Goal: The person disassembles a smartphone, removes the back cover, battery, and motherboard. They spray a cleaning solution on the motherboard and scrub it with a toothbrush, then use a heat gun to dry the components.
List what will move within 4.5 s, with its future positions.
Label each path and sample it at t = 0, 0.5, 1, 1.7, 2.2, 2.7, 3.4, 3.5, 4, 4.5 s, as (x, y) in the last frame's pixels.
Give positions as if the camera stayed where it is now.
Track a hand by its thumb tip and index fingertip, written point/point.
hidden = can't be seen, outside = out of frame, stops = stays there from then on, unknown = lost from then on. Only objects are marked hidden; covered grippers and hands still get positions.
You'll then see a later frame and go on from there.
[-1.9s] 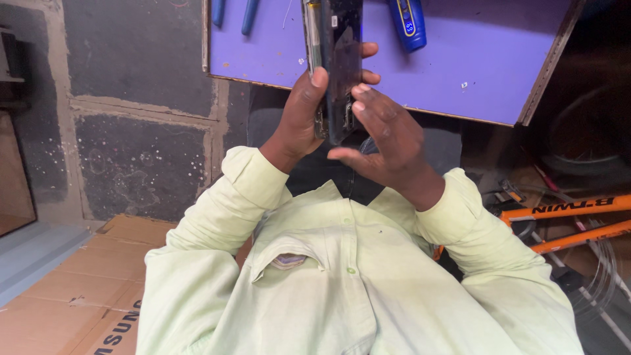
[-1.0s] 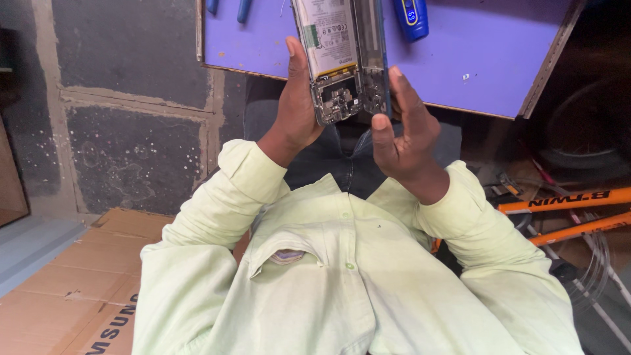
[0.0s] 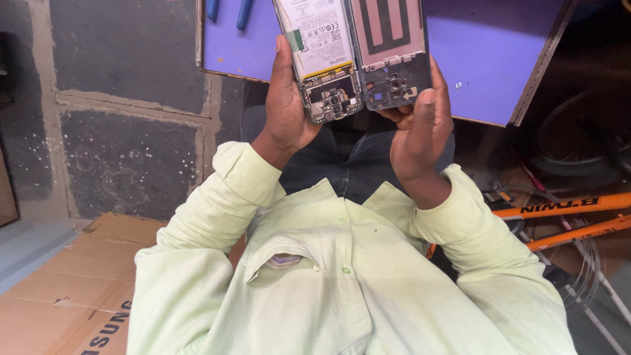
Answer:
smartphone body with exposed motherboard: (318, 41) (311, 40) (293, 38) (302, 45) (305, 43) (316, 44) (384, 65) (397, 76) (394, 108) (390, 107)
dark phone back cover frame: (388, 32) (407, 34) (525, 5) outside outside hidden hidden hidden hidden hidden
white phone battery with yellow edges: (315, 32) (309, 31) (291, 29) (300, 33) (303, 32) (315, 31) (368, 66) (381, 84) (383, 125) (379, 126)
left hand: (278, 43)/(329, 24) (268, 41)/(331, 18) (254, 41)/(310, 7) (261, 41)/(317, 12) (264, 39)/(322, 10) (272, 36)/(340, 18) (281, 48)/(362, 47) (306, 56)/(371, 68) (370, 101)/(401, 100) (355, 94)/(399, 101)
right hand: (430, 93)/(425, 52) (459, 88)/(449, 51) (565, 55)/(557, 20) outside outside (388, 96)/(383, 92) (461, 68)/(446, 59) (477, 65)/(463, 61) (479, 69)/(446, 57) (446, 85)/(445, 56)

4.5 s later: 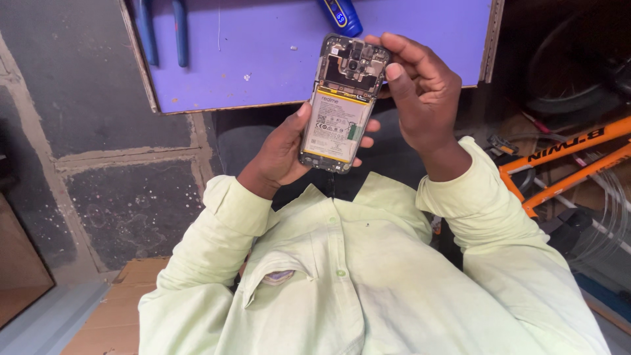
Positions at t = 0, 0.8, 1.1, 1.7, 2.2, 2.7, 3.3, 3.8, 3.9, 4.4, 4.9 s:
smartphone body with exposed motherboard: (344, 104) (333, 121) (333, 120) (331, 123) (334, 122) (336, 128) (341, 126) (343, 136) (345, 138) (353, 142) (326, 119)
white phone battery with yellow edges: (338, 125) (330, 143) (331, 141) (327, 147) (337, 136) hidden hidden (338, 152) (340, 155) (346, 161) (324, 142)
left hand: (303, 101)/(355, 94) (311, 100)/(358, 100) (317, 109)/(356, 97) (318, 113)/(352, 106) (332, 135)/(344, 108) (328, 142)/(345, 106) (342, 142)/(354, 113) (343, 134)/(359, 122) (346, 136)/(362, 126) (349, 135)/(366, 125) (312, 101)/(344, 99)
right hand: (392, 68)/(386, 37) (372, 89)/(372, 61) (372, 88)/(370, 63) (373, 98)/(375, 74) (369, 112)/(372, 95) (349, 131)/(354, 113) (353, 121)/(366, 120) (367, 96)/(363, 92) (370, 100)/(366, 93) (373, 72)/(361, 71) (397, 78)/(390, 77)

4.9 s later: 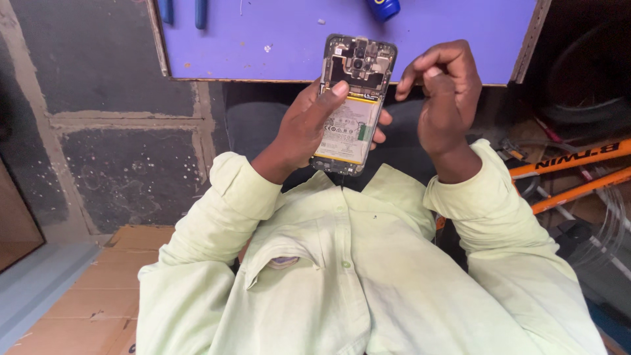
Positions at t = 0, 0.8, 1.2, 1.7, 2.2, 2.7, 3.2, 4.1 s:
smartphone body with exposed motherboard: (352, 105) (345, 95) (344, 92) (339, 85) (344, 86) (351, 96) (352, 97) (329, 72)
white phone battery with yellow edges: (347, 128) (341, 119) (341, 116) (338, 108) (342, 109) (345, 117) (345, 119) (334, 96)
left hand: (342, 83)/(373, 84) (310, 63)/(372, 79) (292, 59)/(368, 77) (286, 56)/(359, 65) (302, 66)/(363, 72) (325, 85)/(365, 63) (325, 88)/(365, 68) (284, 64)/(353, 47)
right hand: (432, 68)/(424, 66) (391, 90)/(395, 81) (387, 88)/(393, 81) (369, 96)/(388, 82) (362, 97)/(380, 84) (367, 90)/(377, 82) (366, 92)/(381, 86) (359, 101)/(371, 63)

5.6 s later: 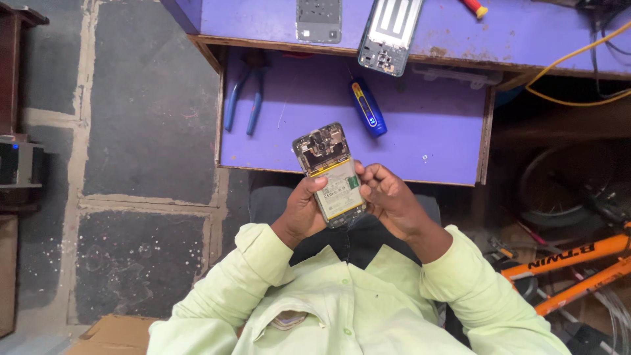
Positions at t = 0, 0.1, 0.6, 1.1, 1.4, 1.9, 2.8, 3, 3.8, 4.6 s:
smartphone body with exposed motherboard: (330, 176) (329, 172) (323, 164) (338, 169) (342, 170) (347, 175) (318, 158) (320, 157) (321, 160) (338, 172)
white phone battery with yellow edges: (336, 189) (336, 187) (332, 178) (346, 180) (348, 183) (350, 189) (364, 170) (366, 169) (403, 124) (403, 124)
left hand: (321, 178)/(356, 164) (321, 177)/(353, 161) (289, 163)/(344, 153) (314, 187)/(355, 158) (315, 190)/(353, 156) (326, 192)/(352, 152) (280, 147)/(334, 144) (281, 146)/(337, 144) (282, 147)/(340, 143) (309, 151)/(356, 156)
right hand: (364, 185)/(362, 179) (364, 184)/(364, 178) (351, 201)/(369, 185) (348, 190)/(360, 175) (348, 190)/(357, 185) (358, 185)/(361, 184) (389, 173)/(387, 176) (379, 174)/(388, 158) (417, 132)/(427, 125) (351, 191)/(370, 169)

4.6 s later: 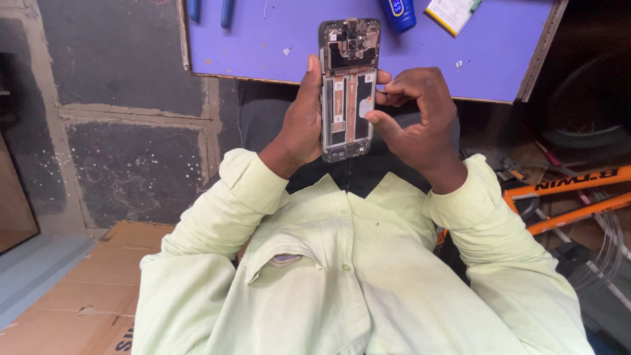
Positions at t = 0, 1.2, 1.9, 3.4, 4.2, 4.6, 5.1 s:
smartphone body with exposed motherboard: (348, 90) (347, 93) (351, 86) (367, 86) (364, 85) (358, 87) (353, 90)
left hand: (308, 58)/(374, 65) (302, 54)/(376, 63) (309, 57)/(368, 53) (334, 85)/(380, 64) (332, 86)/(375, 66) (321, 77)/(377, 68) (307, 74)/(371, 66)
right hand: (364, 116)/(392, 85) (377, 110)/(393, 96) (369, 118)/(390, 107) (347, 131)/(359, 101) (344, 130)/(352, 106) (339, 131)/(350, 101) (332, 139)/(340, 103)

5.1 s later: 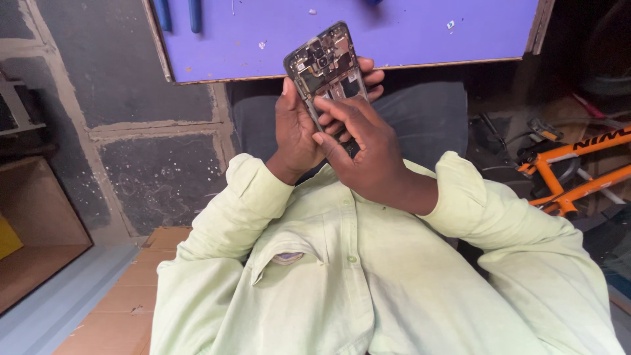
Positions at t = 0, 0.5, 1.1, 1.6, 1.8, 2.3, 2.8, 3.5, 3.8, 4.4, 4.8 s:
smartphone body with exposed motherboard: (332, 86) (333, 88) (341, 86) (343, 84) (342, 83) (348, 83) (321, 75) (338, 80) (340, 80) (336, 79) (332, 86)
left hand: (280, 79)/(349, 57) (282, 79)/(351, 64) (301, 90)/(356, 64) (309, 98)/(346, 56) (306, 97)/(347, 55) (327, 111)/(347, 56) (277, 87)/(334, 44) (312, 111)/(336, 54) (310, 110)/(338, 55) (312, 112)/(332, 55) (310, 115)/(330, 48)
right hand: (318, 139)/(319, 102) (319, 136)/(319, 112) (332, 115)/(339, 103) (338, 119)/(338, 114) (338, 119)/(339, 111) (341, 124)/(350, 121) (335, 135)/(346, 101) (330, 130)/(339, 118) (330, 127)/(341, 110) (333, 130)/(342, 116) (337, 129)/(342, 125)

